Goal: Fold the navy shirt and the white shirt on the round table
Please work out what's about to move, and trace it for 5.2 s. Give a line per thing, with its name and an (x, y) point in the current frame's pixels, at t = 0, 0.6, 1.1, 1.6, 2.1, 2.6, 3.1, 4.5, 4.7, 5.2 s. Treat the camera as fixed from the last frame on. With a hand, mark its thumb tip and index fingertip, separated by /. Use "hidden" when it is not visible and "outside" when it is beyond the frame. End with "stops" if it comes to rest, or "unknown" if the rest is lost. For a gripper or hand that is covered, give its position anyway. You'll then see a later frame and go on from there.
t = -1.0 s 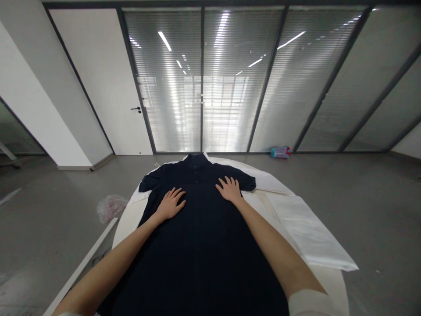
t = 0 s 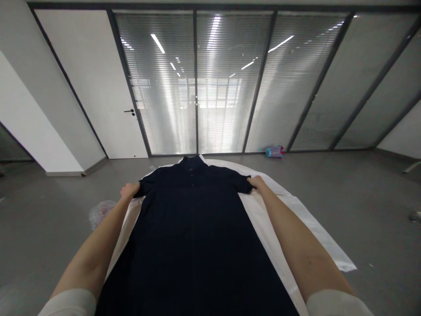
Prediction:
left hand: (141, 184)/(136, 188) (141, 181)/(140, 179) (162, 178)/(162, 172) (186, 182)/(186, 179) (210, 180)/(207, 170) (212, 181)/(212, 179) (211, 184)/(211, 180) (148, 197)/(153, 194) (149, 196)/(149, 193) (147, 196)/(145, 198)
right hand: (247, 181)/(251, 181) (247, 185)/(253, 176) (230, 167)/(234, 159) (210, 185)/(209, 179) (233, 192)/(230, 186) (237, 191)/(237, 189) (232, 183)/(228, 179) (169, 191)/(167, 187) (169, 193)/(167, 191) (168, 197)/(165, 195)

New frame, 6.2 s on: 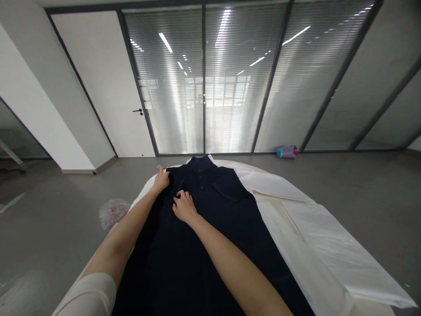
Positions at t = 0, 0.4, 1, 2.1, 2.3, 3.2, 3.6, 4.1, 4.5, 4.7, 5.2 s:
navy short-sleeved shirt: (203, 232) (204, 232) (203, 236) (203, 231) (205, 231) (204, 228) (204, 228) (205, 230) (204, 229) (205, 228) (204, 245)
right hand: (174, 204)/(174, 202) (175, 204)/(173, 200) (208, 186)/(209, 182) (211, 189)/(215, 181) (211, 189)/(215, 181) (201, 177)/(206, 170) (202, 178)/(206, 173) (223, 169)/(221, 167) (227, 180)/(228, 177) (227, 181)/(228, 177) (238, 176)/(235, 175)

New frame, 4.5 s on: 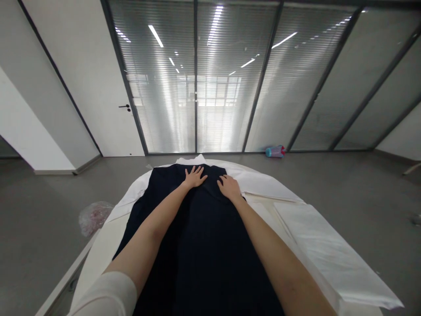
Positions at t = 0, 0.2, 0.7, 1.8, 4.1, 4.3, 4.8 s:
navy short-sleeved shirt: (193, 233) (195, 232) (194, 259) (179, 264) (166, 256) (169, 260) (169, 260)
left hand: (206, 174)/(205, 167) (207, 178)/(205, 172) (246, 271)/(252, 263) outside outside (97, 307)/(103, 288) outside
right hand: (218, 180)/(219, 177) (218, 181)/(219, 177) (230, 176)/(226, 175) (222, 177)/(228, 185) (188, 174)/(193, 170) (164, 176)/(166, 171) (146, 182)/(151, 183)

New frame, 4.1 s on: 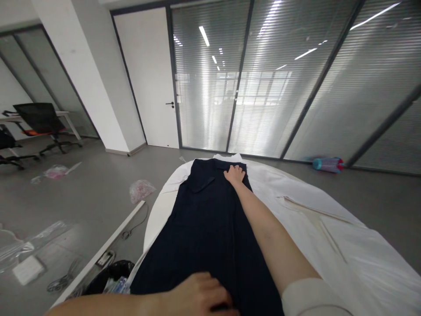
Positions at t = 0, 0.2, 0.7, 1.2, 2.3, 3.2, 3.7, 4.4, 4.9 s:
navy short-sleeved shirt: (209, 230) (211, 234) (209, 235) (225, 234) (231, 233) (228, 231) (229, 230) (232, 234) (232, 232)
left hand: outside/(234, 313) (163, 246)/(165, 237) (148, 272)/(144, 266) (161, 301)/(178, 299) outside/(243, 307) unknown
right hand: (226, 170)/(230, 168) (206, 168)/(206, 164) (190, 171)/(193, 172) (213, 169)/(215, 169) (222, 173)/(220, 172) (224, 169)/(225, 167) (227, 169)/(227, 167) (230, 189)/(237, 196) (239, 295)/outside

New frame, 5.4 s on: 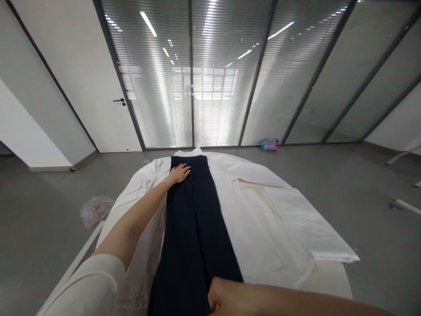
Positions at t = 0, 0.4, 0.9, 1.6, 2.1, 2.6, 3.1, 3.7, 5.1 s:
left hand: (190, 171)/(191, 167) (187, 173)/(192, 175) (191, 181)/(193, 184) (198, 176)/(194, 168) (197, 176)/(197, 173) (210, 237)/(204, 230) (210, 209)/(206, 209) (192, 179)/(187, 188) (187, 237)/(194, 222)
right hand: outside outside outside outside (206, 311)/(214, 315) outside outside outside/(221, 315) (206, 284)/(202, 268)

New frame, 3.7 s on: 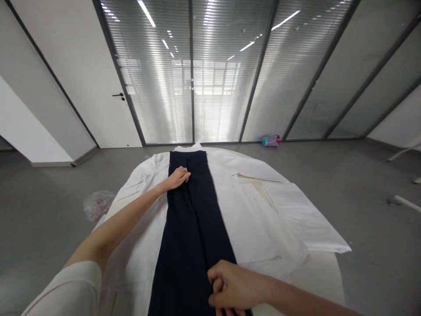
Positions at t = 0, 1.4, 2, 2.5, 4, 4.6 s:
navy short-sleeved shirt: (193, 223) (196, 225) (195, 227) (196, 234) (193, 203) (193, 203)
left hand: (191, 174)/(186, 182) (186, 228)/(193, 215) (182, 266)/(196, 231) outside (167, 227)/(171, 229) (170, 233)/(165, 242)
right hand: (217, 305)/(217, 299) (203, 271)/(200, 257) outside/(190, 276) (253, 312)/outside (229, 217)/(224, 221) (221, 229)/(231, 233)

